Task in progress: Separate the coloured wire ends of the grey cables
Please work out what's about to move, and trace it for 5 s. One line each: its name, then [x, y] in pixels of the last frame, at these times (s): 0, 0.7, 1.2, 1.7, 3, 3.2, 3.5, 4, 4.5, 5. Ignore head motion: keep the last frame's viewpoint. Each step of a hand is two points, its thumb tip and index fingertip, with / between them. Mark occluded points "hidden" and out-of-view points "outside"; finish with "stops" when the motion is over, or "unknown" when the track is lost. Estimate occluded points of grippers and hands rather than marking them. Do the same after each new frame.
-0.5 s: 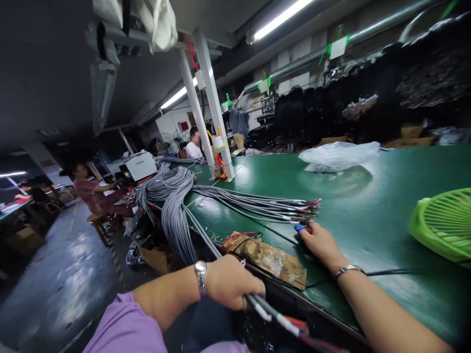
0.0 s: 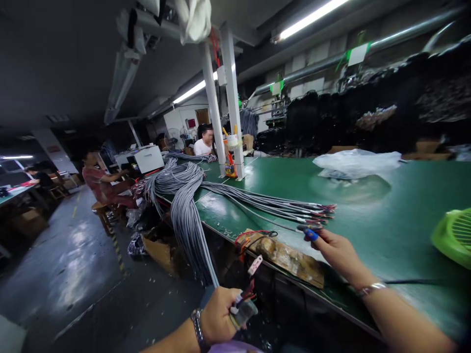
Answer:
bunch of grey cables with coloured wire ends: [214, 278] [219, 283] [212, 276] [218, 275] [217, 272] [217, 273] [217, 272] [218, 271] [217, 271] [215, 267]
left hand: [252, 310]/[250, 322] [256, 331]/[263, 322] [243, 295]/[241, 302] [253, 298]/[248, 305] [245, 292]/[242, 298] [248, 296]/[245, 302] [244, 293]/[243, 299] [244, 291]/[243, 296] [242, 288]/[240, 294] [240, 283]/[236, 289]
right hand: [306, 230]/[307, 239] [255, 315]/[258, 330] [254, 289]/[254, 295] [250, 290]/[254, 296] [247, 287]/[249, 294] [245, 287]/[242, 288] [247, 284]/[249, 292] [249, 288]/[251, 293] [246, 283]/[248, 288] [262, 276]/[256, 286]

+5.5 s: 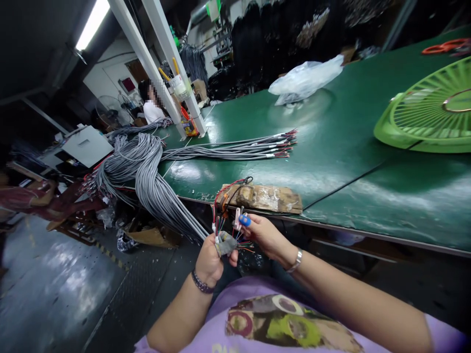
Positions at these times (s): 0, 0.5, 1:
right hand: [241, 216]/[239, 224] [243, 209]/[235, 216] [244, 211]/[235, 220]

